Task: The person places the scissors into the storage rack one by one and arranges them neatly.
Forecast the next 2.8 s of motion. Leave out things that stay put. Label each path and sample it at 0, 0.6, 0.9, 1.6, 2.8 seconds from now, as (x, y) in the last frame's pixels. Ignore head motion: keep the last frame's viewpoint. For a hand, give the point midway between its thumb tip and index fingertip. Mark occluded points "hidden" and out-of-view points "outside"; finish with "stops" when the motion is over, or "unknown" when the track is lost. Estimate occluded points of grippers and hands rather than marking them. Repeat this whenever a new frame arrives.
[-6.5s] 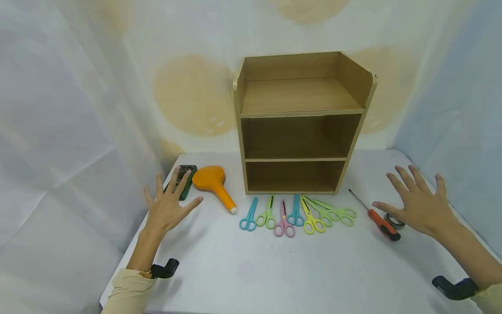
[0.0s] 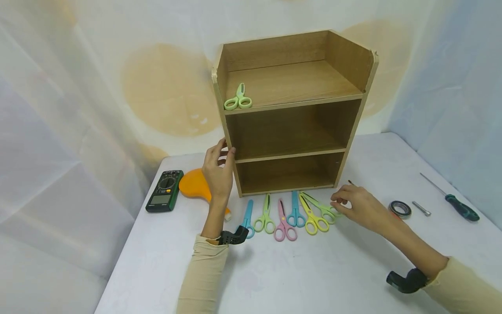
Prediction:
light green scissors: (322, 208) (323, 209) (324, 207) (331, 186) (291, 103)
right hand: (333, 204) (337, 210) (341, 210) (355, 193) (315, 107)

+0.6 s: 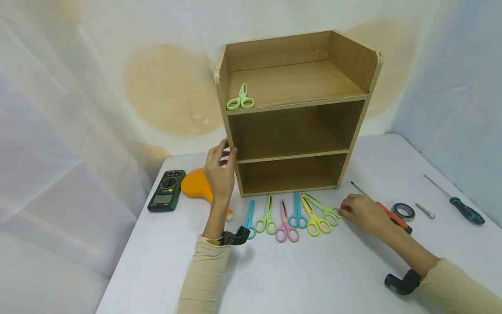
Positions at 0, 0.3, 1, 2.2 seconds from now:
light green scissors: (325, 210) (327, 209) (334, 188) (294, 104)
right hand: (340, 212) (344, 211) (357, 194) (318, 108)

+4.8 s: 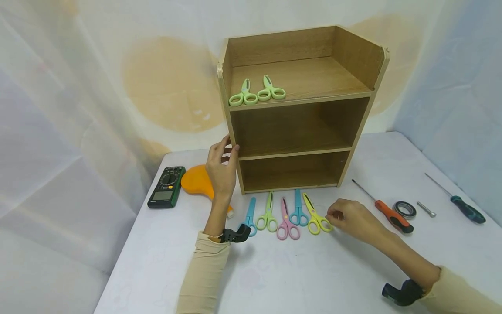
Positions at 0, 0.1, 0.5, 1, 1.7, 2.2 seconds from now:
yellow scissors: (315, 217) (315, 217) (317, 216) (320, 205) (321, 158) (313, 112)
right hand: (328, 219) (328, 221) (328, 222) (337, 212) (342, 164) (332, 117)

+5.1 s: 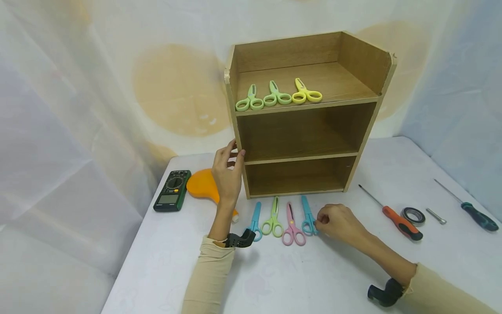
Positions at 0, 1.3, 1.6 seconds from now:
blue scissors: (309, 218) (340, 132) (338, 92)
right hand: (319, 224) (358, 142) (351, 99)

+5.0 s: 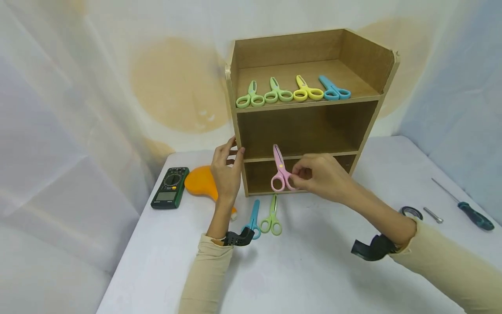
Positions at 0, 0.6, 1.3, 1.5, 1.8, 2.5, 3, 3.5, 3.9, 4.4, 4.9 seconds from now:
pink scissors: (282, 172) (260, 145) stops
light green scissors: (272, 218) (272, 218) (272, 218) (272, 218) (272, 218) (276, 223) (282, 210) (288, 171) (285, 146) stops
right hand: (295, 180) (270, 151) (281, 193) (282, 217) (281, 224) (287, 228) (296, 219) (303, 179) (296, 150) (294, 151) (273, 214)

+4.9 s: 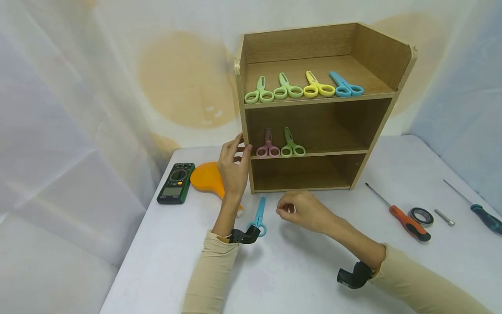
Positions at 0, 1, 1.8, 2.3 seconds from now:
blue scissors: (259, 218) (263, 224) (310, 199) (321, 157)
right hand: (279, 212) (272, 229) (321, 210) (332, 164)

